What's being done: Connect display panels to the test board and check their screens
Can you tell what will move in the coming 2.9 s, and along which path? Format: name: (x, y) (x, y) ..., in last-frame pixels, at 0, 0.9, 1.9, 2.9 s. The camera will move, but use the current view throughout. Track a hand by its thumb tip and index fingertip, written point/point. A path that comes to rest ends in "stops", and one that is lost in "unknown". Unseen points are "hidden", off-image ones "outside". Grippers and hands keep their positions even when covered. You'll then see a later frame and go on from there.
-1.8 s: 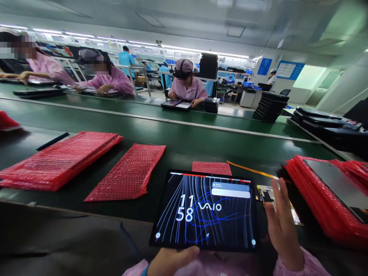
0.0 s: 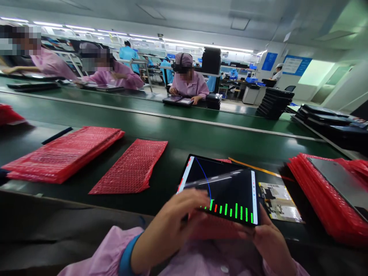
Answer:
display panel: (220, 190) (223, 192) (220, 181) (225, 205)
clear protective film: (217, 188) hidden (220, 235) (223, 256)
left hand: (201, 209)/(208, 203) (195, 193)/(178, 162) (193, 236)/(187, 241) (187, 228)/(188, 225)
right hand: (255, 229)/(255, 203) (260, 234)/(256, 205) (254, 219)/(253, 195) (281, 253)/(266, 215)

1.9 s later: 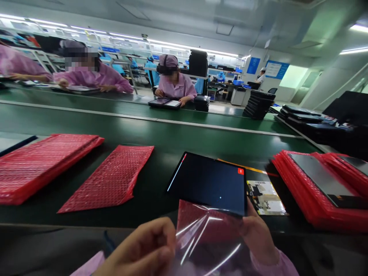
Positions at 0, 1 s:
display panel: (208, 184) (213, 208)
clear protective film: (207, 242) (213, 262)
left hand: (178, 246)/(173, 253) (174, 238)/(175, 235)
right hand: (242, 219)/(240, 195) (268, 249)/(253, 213)

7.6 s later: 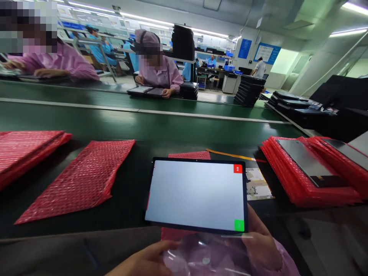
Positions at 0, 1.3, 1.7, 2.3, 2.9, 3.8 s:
display panel: (197, 194) hidden hidden (193, 199) (188, 199) (186, 194)
clear protective film: hidden hidden (191, 261) (188, 213) (183, 198) hidden

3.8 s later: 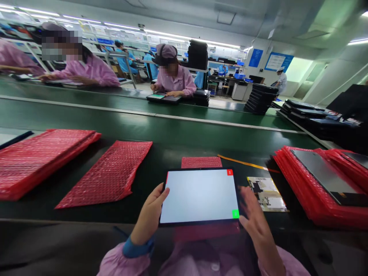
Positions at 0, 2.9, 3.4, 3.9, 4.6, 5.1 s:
display panel: (200, 195) hidden (195, 197) (205, 192) (219, 185) (209, 191)
right hand: (241, 217)/(244, 193) (325, 269)/(319, 250) (275, 199)/(271, 189) (264, 185)/(257, 178) (240, 202)/(236, 193) (212, 228)/(208, 212)

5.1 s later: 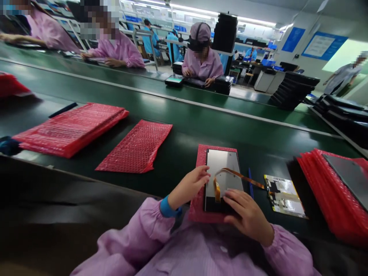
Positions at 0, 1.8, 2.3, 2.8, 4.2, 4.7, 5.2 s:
display panel: hidden hidden hidden hidden (206, 209) (221, 215) (295, 190)
red bubble wrap sleeve: (137, 146) (137, 146) (139, 147) (141, 144) (209, 208) (215, 214) (205, 182)
blue pen-shaped pry tool: (251, 182) (243, 198) (244, 198) (258, 184) stops
orange flex cable: (236, 174) (236, 174) (236, 174) (240, 172) (232, 162) stops
left hand: (208, 176)/(211, 168) (164, 150)/(162, 143) (120, 149)/(109, 151) (118, 139)/(110, 144) (196, 191)/(188, 191) (195, 204)/(188, 201) (194, 181)/(197, 177)
right hand: (223, 214)/(221, 199) (219, 187)/(227, 199) (225, 187)/(233, 201) (264, 184)/(252, 172) (246, 176)/(234, 184) (254, 199)/(245, 190) (296, 222)/(314, 204)

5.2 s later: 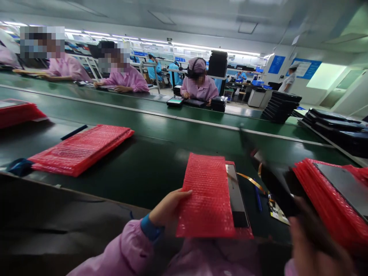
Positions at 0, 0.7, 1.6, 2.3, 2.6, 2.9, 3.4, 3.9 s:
display panel: (285, 195) (207, 201) (218, 190) stops
red bubble wrap sleeve: (206, 195) (207, 240) (218, 161) stops
orange flex cable: (250, 180) (235, 171) (230, 208) (242, 183) (223, 189) (225, 190) (223, 191) (221, 193)
left hand: (195, 194)/(198, 190) (196, 198)/(196, 190) (232, 208)/(232, 216) (219, 222)/(204, 182) (214, 233)/(209, 184) (208, 228)/(220, 216) (209, 229)/(211, 221) (210, 228)/(211, 224)
right hand: (290, 228)/(299, 206) (246, 177)/(242, 166) (233, 200)/(224, 190) (228, 203)/(229, 202) (217, 207)/(217, 208) (219, 206)/(218, 206) (218, 211)/(218, 212) (217, 214)/(214, 214)

